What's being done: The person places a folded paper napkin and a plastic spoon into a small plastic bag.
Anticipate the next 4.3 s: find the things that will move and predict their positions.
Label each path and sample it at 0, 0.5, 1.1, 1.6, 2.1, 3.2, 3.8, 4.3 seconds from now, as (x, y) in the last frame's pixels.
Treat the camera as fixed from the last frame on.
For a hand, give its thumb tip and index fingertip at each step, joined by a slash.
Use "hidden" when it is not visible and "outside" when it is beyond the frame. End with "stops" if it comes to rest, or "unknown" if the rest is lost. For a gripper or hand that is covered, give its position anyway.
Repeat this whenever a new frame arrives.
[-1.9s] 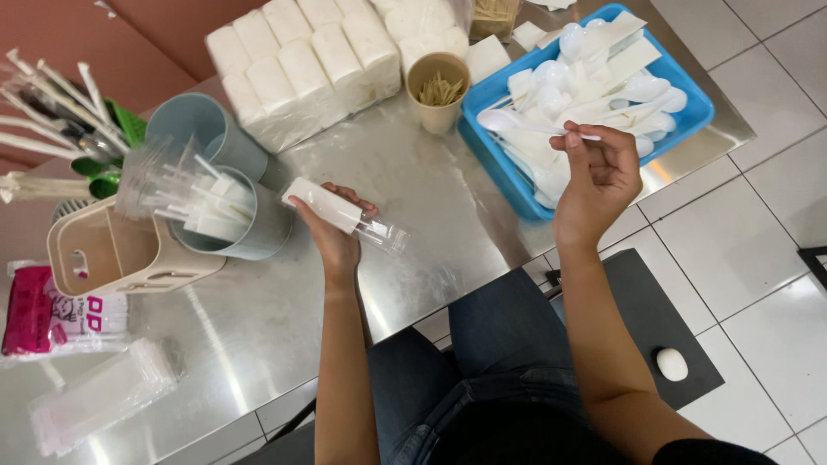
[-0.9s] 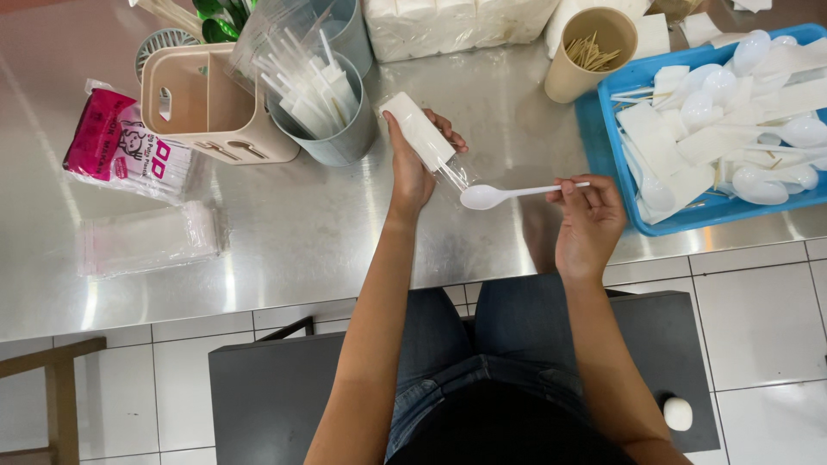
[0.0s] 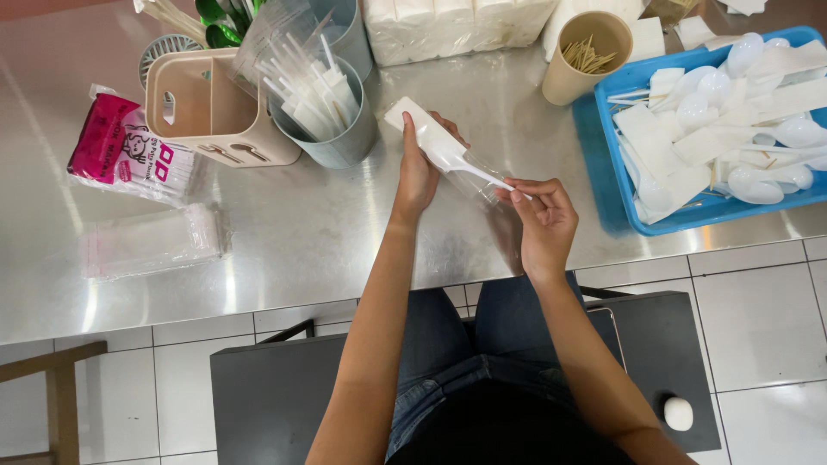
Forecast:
clear plastic bag with folded napkin: (439, 147) (434, 142) (435, 138) (448, 132) (443, 131) (451, 134) stops
white plastic spoon: (470, 169) (454, 154) (449, 145) (460, 140) (453, 139) stops
left hand: (402, 115)/(443, 125) (430, 118)/(447, 124) (437, 121)/(445, 111) (451, 121)/(447, 108) (446, 120)/(445, 108) (459, 121)/(459, 115) (463, 129)/(466, 122) (459, 130)/(463, 128)
right hand: (513, 190)/(519, 190) (485, 180)/(491, 180) (486, 180)/(484, 177) (503, 171)/(512, 170) (501, 171)/(502, 170) (497, 174)/(501, 170) (492, 178)/(497, 172) (495, 174)/(496, 165)

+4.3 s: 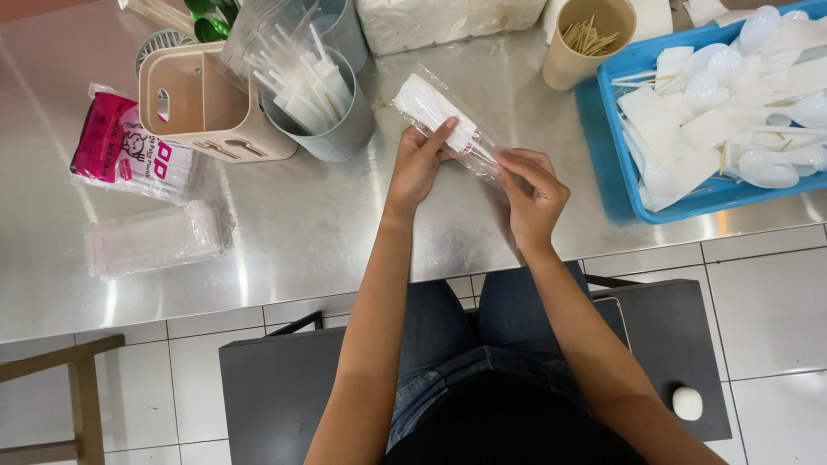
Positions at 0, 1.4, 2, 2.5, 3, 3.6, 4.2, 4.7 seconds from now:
white plastic spoon: (448, 127) (435, 116) (439, 116) (438, 117) (437, 119) (425, 114) (438, 120) (445, 124)
wooden toothpick: hidden hidden hidden hidden (567, 117) (504, 147) (496, 139) (491, 142)
left hand: (456, 119)/(461, 116) (443, 111)/(445, 108) (445, 112)/(449, 110) (446, 114)/(448, 107) (449, 114)/(448, 112) (431, 104)/(435, 102) (452, 112)/(445, 105) (470, 114)/(451, 101)
right hand: (493, 163)/(494, 154) (684, 63)/(676, 55) (653, 81)/(654, 75) (664, 60)/(668, 61) (567, 119)/(573, 114) (510, 153)/(509, 149) (513, 154)/(509, 150) (500, 156)/(510, 162)

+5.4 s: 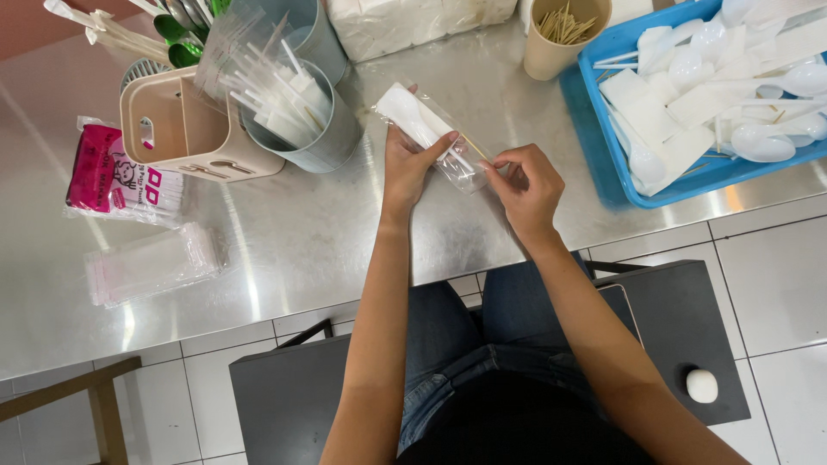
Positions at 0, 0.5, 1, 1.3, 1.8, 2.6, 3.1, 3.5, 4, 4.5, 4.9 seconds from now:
clear plastic bag with folded napkin: (428, 133) (422, 134) (426, 135) (430, 131) (443, 120) (483, 109) (448, 106) (437, 101) (464, 117) (464, 98) (432, 109)
white plastic spoon: (424, 129) (422, 131) (426, 131) (431, 129) (437, 111) (479, 113) (456, 98) (442, 93) (467, 108) (461, 96) (428, 112)
wooden toothpick: (473, 147) (468, 145) (467, 148) (468, 147) (463, 113) (460, 127) (458, 135) (438, 143) (441, 154) (449, 135) (453, 140)
left hand: (462, 133)/(425, 103) (466, 129)/(424, 100) (443, 120)/(415, 92) (424, 120)/(423, 106) (401, 121)/(406, 95) (446, 128)/(448, 124) (426, 120)/(427, 112) (423, 121)/(424, 111) (456, 133)/(452, 124) (457, 144)/(450, 118) (456, 133)/(446, 99)
right hand: (479, 160)/(494, 164) (472, 164)/(487, 163) (477, 161)/(486, 163) (477, 162)/(491, 163) (494, 123)/(498, 121) (530, 68)/(525, 74) (489, 118)/(487, 106) (455, 141)/(454, 127) (459, 143)/(466, 135) (473, 123)/(477, 123) (472, 126)/(467, 117)

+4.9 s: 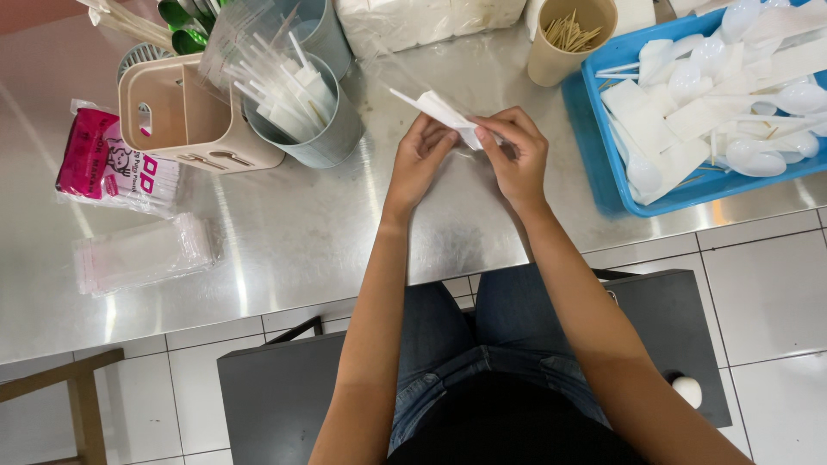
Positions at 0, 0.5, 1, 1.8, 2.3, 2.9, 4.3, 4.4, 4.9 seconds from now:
clear plastic bag with folded napkin: (437, 108) (448, 103) (429, 115) (461, 110) (454, 131) (468, 133) (304, 71) (306, 74) (311, 82)
white plastic spoon: (433, 111) (449, 106) (427, 118) (458, 110) (457, 133) (469, 136) (306, 75) (308, 76) (316, 87)
wooden toothpick: (456, 140) (459, 147) (443, 155) (441, 166) (439, 173) (435, 171) hidden hidden hidden
left hand: (458, 133)/(450, 99) (458, 132)/(457, 124) (454, 144)/(438, 106) (448, 124)/(443, 121) (456, 131)/(450, 128) (454, 126)/(452, 124) (433, 140)/(422, 151) (433, 139)/(424, 150) (434, 133)/(439, 129)
right hand: (476, 127)/(472, 118) (489, 118)/(476, 114) (457, 145)/(470, 143) (448, 152)/(460, 148) (459, 150)/(470, 154) (479, 128)/(481, 127) (300, 95)/(307, 74) (302, 100)/(309, 71) (313, 114)/(302, 51)

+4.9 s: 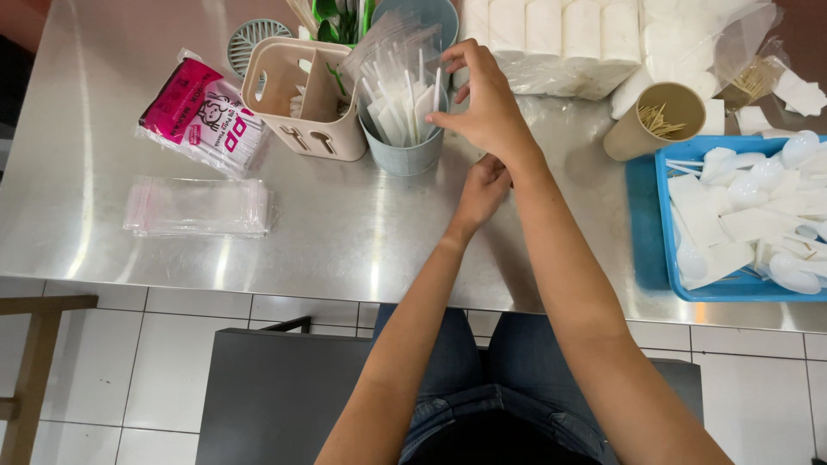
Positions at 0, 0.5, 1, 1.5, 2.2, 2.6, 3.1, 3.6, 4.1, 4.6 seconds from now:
empty clear plastic bag: hidden hidden hidden hidden hidden hidden hidden (195, 209) (192, 210) (198, 229)
left hand: (512, 169)/(517, 167) (511, 171)/(515, 169) (513, 167)/(520, 163) (520, 162)/(525, 164) (528, 171)/(530, 160) (522, 176)/(528, 162) (312, 205)/(307, 201) (246, 195)/(199, 196) (216, 207)/(202, 189) (182, 241)/(180, 212)
right hand: (427, 121)/(442, 64) (418, 118)/(438, 92) (421, 103)/(432, 82) (503, 95)/(519, 62) (559, 155)/(556, 153) (563, 151)/(564, 147) (556, 154)/(556, 146) (549, 162)/(545, 160) stops

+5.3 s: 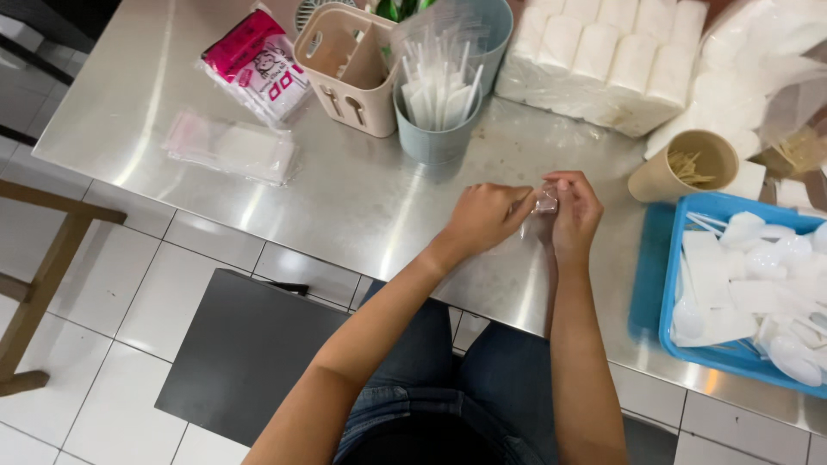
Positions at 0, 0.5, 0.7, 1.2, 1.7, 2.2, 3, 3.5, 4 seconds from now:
empty clear plastic bag: (540, 207) (536, 188) (533, 191) (523, 199) (521, 210) (522, 213) (584, 171) (581, 170) (576, 162)
left hand: (535, 197)/(516, 213) (544, 185)/(541, 150) (531, 154)/(540, 153) (536, 171)/(534, 172) (542, 189)/(529, 192) (535, 170)/(540, 179) (545, 183)/(551, 175) (520, 155)/(532, 162) (521, 156)/(526, 149)
right hand: (564, 175)/(547, 177) (546, 180)/(546, 197) (541, 184)/(540, 199) (556, 182)/(543, 185) (541, 187)/(547, 165) (554, 179)/(559, 187) (614, 175)/(612, 184) (624, 178)/(622, 186) (626, 177)/(624, 186)

